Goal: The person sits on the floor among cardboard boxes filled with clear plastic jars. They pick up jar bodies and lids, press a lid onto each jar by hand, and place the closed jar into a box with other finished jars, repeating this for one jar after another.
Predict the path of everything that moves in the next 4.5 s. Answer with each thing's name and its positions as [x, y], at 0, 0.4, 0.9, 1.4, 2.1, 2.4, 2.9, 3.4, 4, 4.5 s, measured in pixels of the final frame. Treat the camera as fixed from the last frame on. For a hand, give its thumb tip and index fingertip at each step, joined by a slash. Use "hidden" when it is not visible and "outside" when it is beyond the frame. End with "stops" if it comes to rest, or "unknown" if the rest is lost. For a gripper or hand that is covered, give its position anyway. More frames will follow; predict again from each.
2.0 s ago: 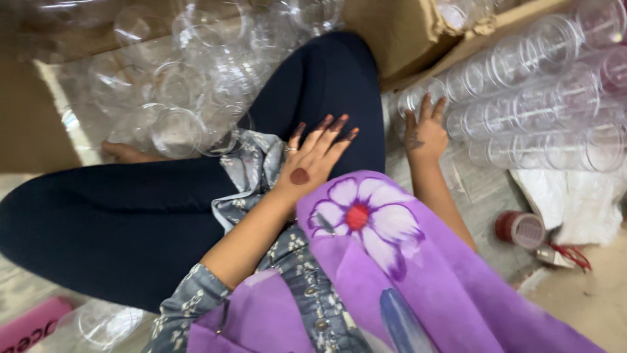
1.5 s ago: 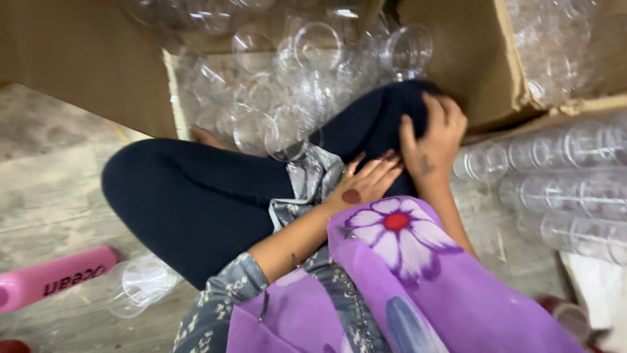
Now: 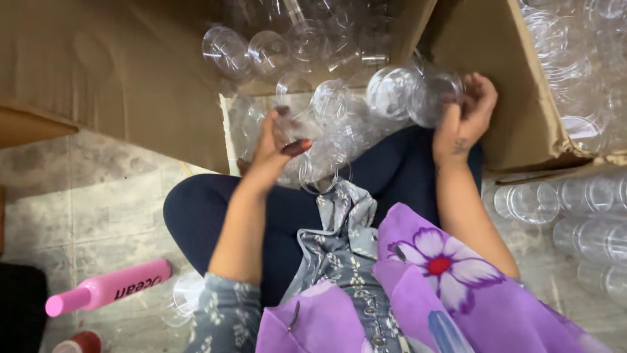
clear plastic jar body: [297, 126] [325, 187] [337, 198] [344, 203] [351, 207] [349, 206] [341, 206] [338, 207] [341, 209] [343, 209]
clear round plastic lid: [435, 98] [429, 156] [393, 173] [370, 207] [377, 208] [373, 208] [388, 208] [358, 212] [357, 219] [358, 218]
left hand: [302, 146]/[286, 114] [284, 184]/[334, 156] [326, 206]/[342, 158] [339, 220]/[349, 164] [358, 234]/[346, 172] [357, 237]/[345, 178] [321, 220]/[335, 169] [334, 219]/[341, 169] [344, 229]/[349, 174] [349, 231]/[350, 173]
right hand: [455, 102]/[473, 75] [455, 160]/[455, 133] [375, 197]/[414, 145] [352, 238]/[377, 173] [367, 241]/[370, 179] [365, 242]/[366, 180] [381, 235]/[386, 164] [359, 247]/[346, 187] [347, 258]/[347, 189] [350, 255]/[348, 185]

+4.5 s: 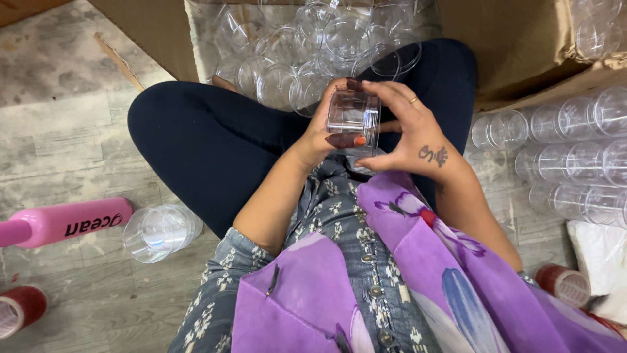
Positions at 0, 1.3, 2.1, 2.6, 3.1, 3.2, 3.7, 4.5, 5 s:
clear plastic jar body: [350, 121] [340, 152] [337, 159] [337, 158] [347, 154] [348, 168] [376, 156] [387, 179] [392, 171]
clear round plastic lid: [372, 124] [363, 151] [358, 156] [358, 155] [369, 152] [371, 163] [397, 156] [410, 179] [409, 170]
left hand: [359, 141]/[357, 82] [250, 318]/[127, 271] unknown
right hand: [360, 166]/[365, 85] [368, 162]/[346, 119] [361, 176]/[335, 130] [361, 177]/[335, 130] [367, 184]/[353, 125] [370, 191]/[361, 129] [389, 192]/[385, 124] [401, 209]/[389, 149] [400, 207]/[403, 128]

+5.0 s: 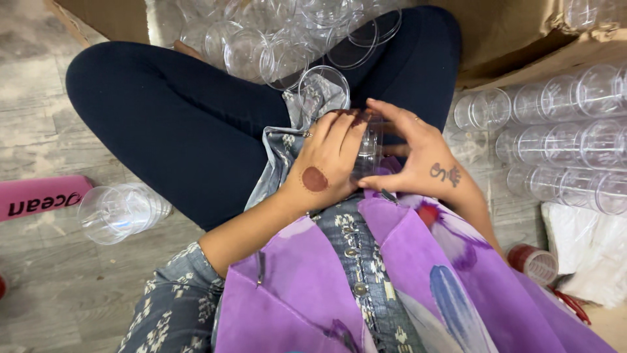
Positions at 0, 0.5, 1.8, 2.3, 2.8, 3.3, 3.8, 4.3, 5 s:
clear plastic jar body: [360, 149] [366, 144] [373, 166] [383, 156] [379, 168] [391, 137] [393, 154] stops
clear round plastic lid: [376, 147] [397, 145] [396, 167] [400, 158] [396, 169] [429, 144] [412, 152] stops
left hand: [361, 175]/[363, 114] [365, 192]/[347, 88] [365, 197]/[381, 145] [383, 176]/[389, 109] [380, 194]/[397, 112] [397, 173]/[396, 103] [384, 177]/[399, 121] [398, 178]/[397, 113] [394, 184]/[399, 109]
right hand: [365, 187]/[371, 102] [369, 191]/[390, 108] [385, 200]/[389, 128] [379, 183]/[393, 128] [379, 199]/[386, 138] [406, 178]/[462, 100] [401, 189]/[415, 117] [400, 191]/[407, 122] [398, 190]/[404, 122]

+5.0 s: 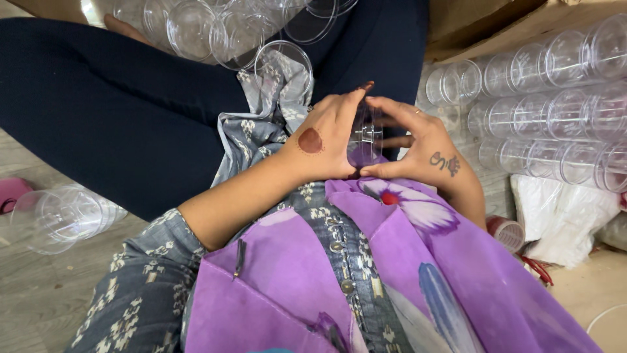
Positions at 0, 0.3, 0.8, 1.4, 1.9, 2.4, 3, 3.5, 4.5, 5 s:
clear plastic jar body: [360, 137] [364, 142] [367, 142] [369, 141] [359, 152] [354, 144] [355, 116] [336, 74] [359, 108] [354, 117]
clear round plastic lid: [376, 134] [380, 140] [382, 137] [384, 142] [372, 153] [366, 144] [369, 115] [346, 61] [382, 115] [355, 96]
left hand: [365, 166]/[364, 85] [369, 163]/[373, 91] [363, 175]/[373, 92] [356, 166]/[371, 95] [356, 183]/[364, 108] [349, 167]/[356, 105] [356, 144]/[343, 80] [297, 64]/[307, 47] [363, 94]/[353, 67] [337, 81]/[364, 52]
right hand: [367, 173]/[371, 100] [368, 175]/[378, 103] [372, 173]/[382, 103] [372, 176]/[376, 106] [368, 189]/[368, 117] [351, 167]/[361, 106] [372, 105]/[378, 81] [349, 72]/[370, 49] [336, 148]/[375, 79] [381, 91]/[376, 64]

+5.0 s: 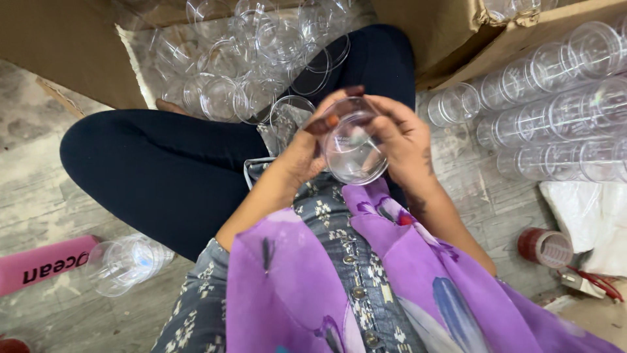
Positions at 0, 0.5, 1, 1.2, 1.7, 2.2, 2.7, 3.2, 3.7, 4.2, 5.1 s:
clear plastic jar body: [355, 145] [344, 125] [342, 125] [333, 135] [317, 130] [311, 131] [315, 138] [341, 129] [350, 140] [347, 148] [363, 139]
clear round plastic lid: [353, 127] [367, 130] [361, 129] [358, 141] [349, 136] [343, 139] [343, 142] [354, 112] [371, 118] [362, 131] [374, 134]
left hand: [333, 117]/[356, 90] [357, 147]/[348, 88] [358, 145]/[339, 91] [351, 157]/[335, 103] [327, 138]/[317, 98] [324, 141]/[312, 100] [331, 161]/[315, 106] [361, 158]/[340, 103] [359, 175]/[347, 115] [367, 180]/[348, 115] [369, 159]/[356, 111]
right hand: [373, 120]/[368, 98] [348, 172]/[368, 95] [343, 172]/[368, 88] [341, 177]/[364, 97] [329, 171]/[344, 96] [326, 174]/[333, 102] [330, 177]/[330, 108] [345, 169]/[359, 106] [372, 145]/[366, 93] [364, 150]/[372, 106] [364, 158]/[369, 107]

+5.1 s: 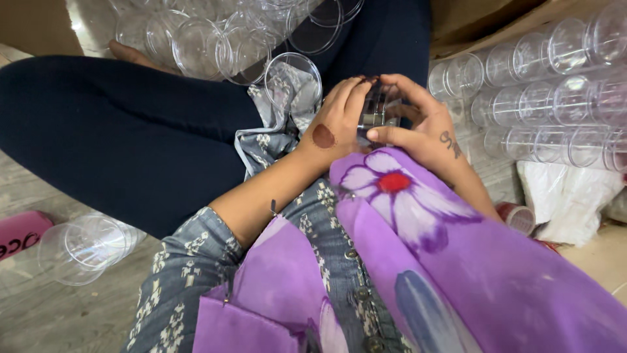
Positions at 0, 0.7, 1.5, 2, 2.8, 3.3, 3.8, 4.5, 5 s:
clear plastic jar body: [369, 113] [386, 100] [383, 101] [382, 93] [380, 76] [345, 64] [349, 58] [359, 80] [360, 81]
clear round plastic lid: [386, 111] [402, 97] [398, 99] [405, 95] [421, 87] [387, 82] [381, 68] [378, 81] [377, 82]
left hand: [372, 135]/[366, 81] [385, 130]/[394, 61] [379, 130]/[379, 63] [376, 114]/[379, 77] [391, 117]/[378, 26] [348, 103]/outside [353, 97]/[336, 21] [368, 115]/[363, 41] [368, 111]/[366, 39]
right hand: [373, 136]/[383, 79] [390, 125]/[405, 60] [389, 124]/[392, 64] [396, 115]/[402, 61] [400, 132]/[445, 34] [367, 138]/[407, 43] [359, 108]/[404, 21] [359, 116]/[386, 37] [358, 122]/[379, 42]

